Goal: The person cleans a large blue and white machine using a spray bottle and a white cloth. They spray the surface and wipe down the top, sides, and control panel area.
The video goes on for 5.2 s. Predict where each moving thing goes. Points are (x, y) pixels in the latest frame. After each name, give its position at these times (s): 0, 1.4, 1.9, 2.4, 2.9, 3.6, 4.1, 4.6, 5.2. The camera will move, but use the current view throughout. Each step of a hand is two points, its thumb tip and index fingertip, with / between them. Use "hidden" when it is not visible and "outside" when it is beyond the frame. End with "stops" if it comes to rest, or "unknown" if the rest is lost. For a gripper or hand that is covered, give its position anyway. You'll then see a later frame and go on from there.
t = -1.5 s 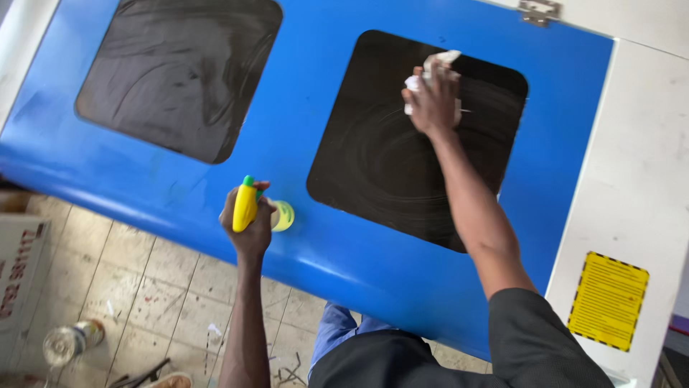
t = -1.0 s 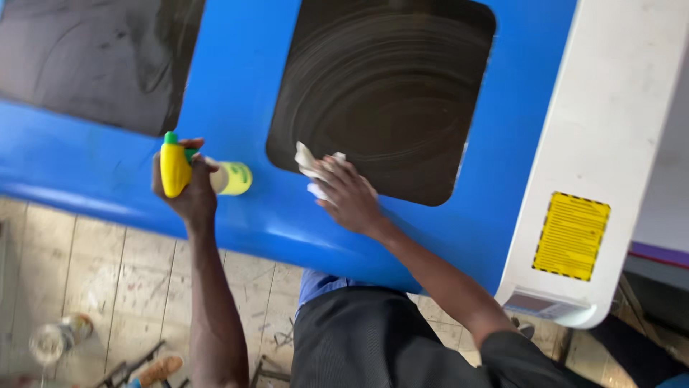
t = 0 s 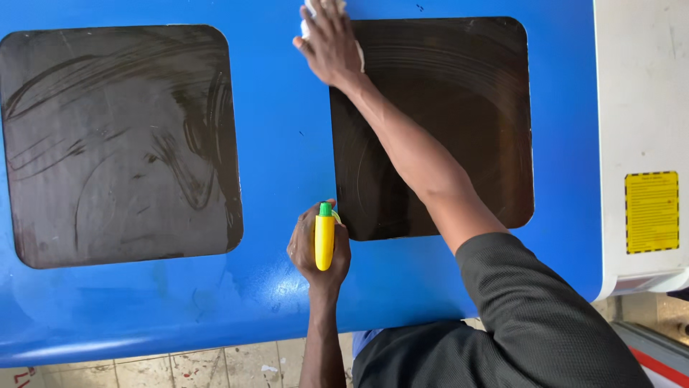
yellow and green spray bottle: (328, 228) (328, 147) (300, 145) (321, 138) (328, 130) (333, 126) (327, 137) (415, 189) (478, 375)
white cleaning cloth: (328, 24) outside (578, 115) outside outside outside (615, 24) (470, 210) outside
left hand: (337, 222)/(328, 214) (319, 134)/(313, 129) (292, 140)/(291, 133) (315, 129)/(309, 132) (328, 120)/(327, 112) (331, 116)/(326, 110) (316, 124)/(313, 124) (408, 180)/(407, 168) (467, 365)/(467, 361)
right hand: (282, 34)/outside outside (561, 143)/(578, 109) outside outside outside (585, 48)/(589, 32) (451, 232)/(457, 206) (685, 258)/outside

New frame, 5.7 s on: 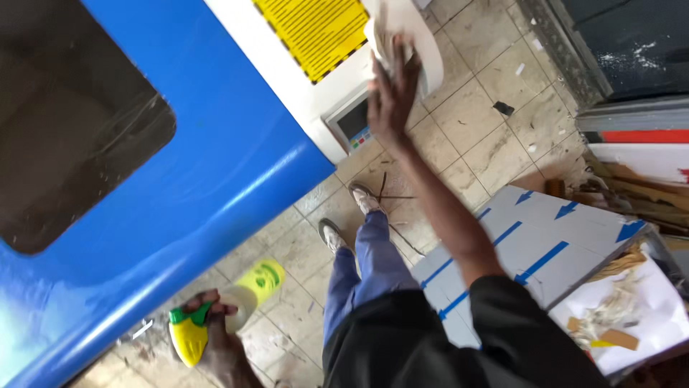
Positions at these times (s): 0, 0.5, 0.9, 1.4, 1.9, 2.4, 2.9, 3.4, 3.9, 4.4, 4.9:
yellow and green spray bottle: (229, 310) (226, 336) (248, 334) (231, 240) (215, 18) outside outside outside outside outside outside
white cleaning cloth: (388, 52) (378, 77) (356, 71) (269, 75) outside outside outside outside outside outside outside
left hand: (221, 311)/(202, 311) (215, 335)/(206, 335) (240, 331)/(226, 333) (210, 226)/(182, 235) (205, 14)/outside outside outside outside outside outside outside
right hand: (367, 84)/(367, 58) (358, 99)/(361, 78) (345, 80)/(342, 73) (255, 88)/(232, 57) (342, 14)/outside outside outside outside outside outside outside

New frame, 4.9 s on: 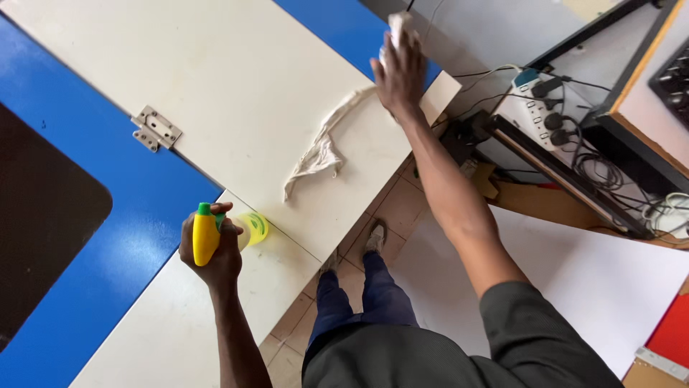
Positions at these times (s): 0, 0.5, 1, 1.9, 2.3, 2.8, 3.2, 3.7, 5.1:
yellow and green spray bottle: (229, 234) (232, 228) (253, 214) (238, 247) (248, 239) (248, 234) (249, 233) (293, 203) (372, 228)
white cleaning cloth: (371, 92) (278, 158) (477, 175) (345, 136) (371, 110) (240, 128) (418, 43) (398, 170) (514, 124)
left hand: (229, 222)/(216, 213) (237, 217)/(223, 208) (256, 207)/(245, 199) (238, 241)/(228, 231) (249, 230)/(243, 228) (250, 226)/(246, 223) (244, 225)/(243, 228) (295, 201)/(290, 190) (368, 220)/(368, 217)
right hand: (358, 53)/(378, 17) (249, 183)/(250, 150) (529, 181)/(488, 142) (324, 157)/(347, 115) (366, 121)/(366, 104) (225, 166)/(210, 127) (395, 56)/(397, 27) (392, 192)/(384, 167) (519, 108)/(506, 80)

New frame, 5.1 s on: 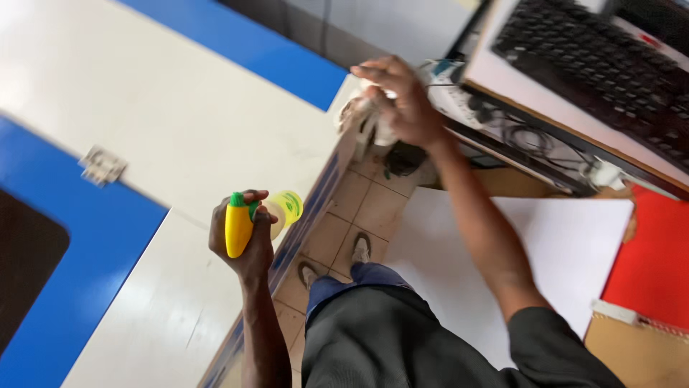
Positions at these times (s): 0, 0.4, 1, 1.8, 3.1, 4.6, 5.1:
yellow and green spray bottle: (264, 219) (162, 269) (156, 210) (157, 171) (88, 105) (205, 256) (171, 321)
white cleaning cloth: (366, 110) (203, 211) (255, 31) (256, 57) (219, 15) (282, 83) (279, 142)
left hand: (262, 213)/(254, 208) (159, 261)/(140, 257) (162, 200)/(151, 195) (161, 164)/(144, 157) (88, 104)/(65, 86) (211, 230)/(203, 236) (171, 298)/(155, 304)
right hand: (363, 96)/(348, 76) (199, 242)/(173, 224) (220, 38)/(234, 11) (246, 88)/(234, 63) (206, 54)/(208, 27) (268, 104)/(264, 85) (265, 163)/(261, 142)

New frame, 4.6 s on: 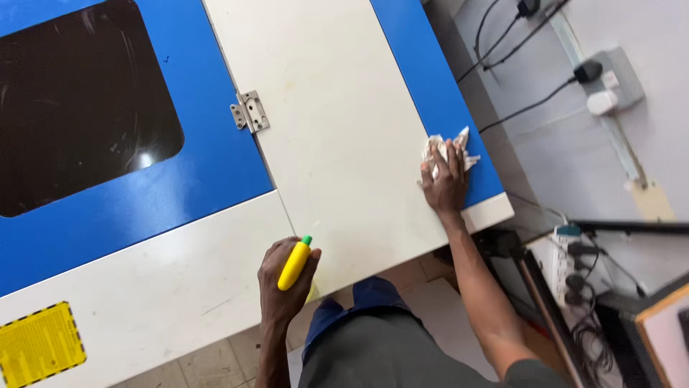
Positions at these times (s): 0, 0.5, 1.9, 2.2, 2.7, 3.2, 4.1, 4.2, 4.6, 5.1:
yellow and green spray bottle: (299, 273) (236, 308) (260, 370) (242, 369) outside outside outside outside outside (245, 384)
white cleaning cloth: (448, 158) (411, 207) (394, 212) (364, 222) (277, 278) (209, 309) (206, 302) (206, 305) (213, 299) (336, 263)
left hand: (320, 255)/(309, 252) (249, 287)/(235, 285) (262, 341)/(253, 349) (241, 339)/(237, 351) (148, 387)/outside outside outside outside outside (255, 358)/(250, 365)
right hand: (422, 164)/(432, 146) (385, 212)/(396, 194) (372, 225)/(376, 205) (343, 238)/(345, 217) (251, 291)/(250, 268) (185, 340)/(172, 316) (197, 320)/(183, 305) (196, 323)/(182, 309) (205, 323)/(192, 307) (310, 271)/(312, 252)

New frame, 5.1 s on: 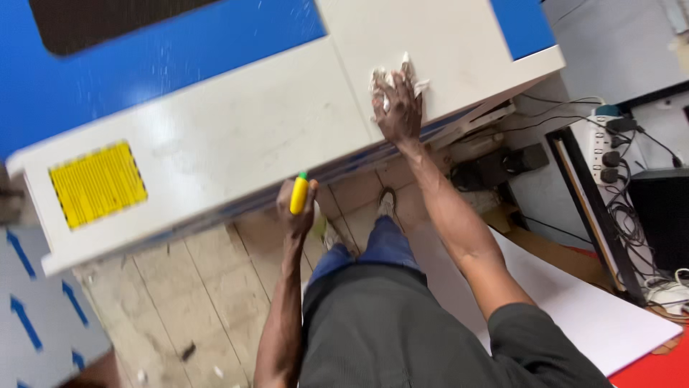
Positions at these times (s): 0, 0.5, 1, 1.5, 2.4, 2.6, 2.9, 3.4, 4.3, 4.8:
yellow and green spray bottle: (307, 208) (356, 180) (402, 164) (469, 121) (408, 65) (329, 51) (278, 55) (267, 56) (263, 53) (281, 40)
white cleaning cloth: (396, 88) (464, 77) (504, 69) (562, 44) (549, 9) (433, 19) (352, 80) (468, 42) (504, 35) outside
left hand: (317, 182)/(310, 193) (372, 165)/(361, 171) (432, 140)/(407, 153) (496, 120)/(476, 126) (402, 53)/(389, 54) (323, 29)/(308, 40) (268, 24)/(257, 35) (262, 33)/(250, 28) (264, 22)/(258, 22) (285, 19)/(279, 17)
right hand: (370, 99)/(371, 79) (438, 74)/(445, 58) (489, 62)/(491, 48) (554, 35)/(547, 20) (515, 8)/outside (384, 44)/outside (335, 107)/(326, 73) (422, 50)/(456, 22) (482, 24)/outside outside

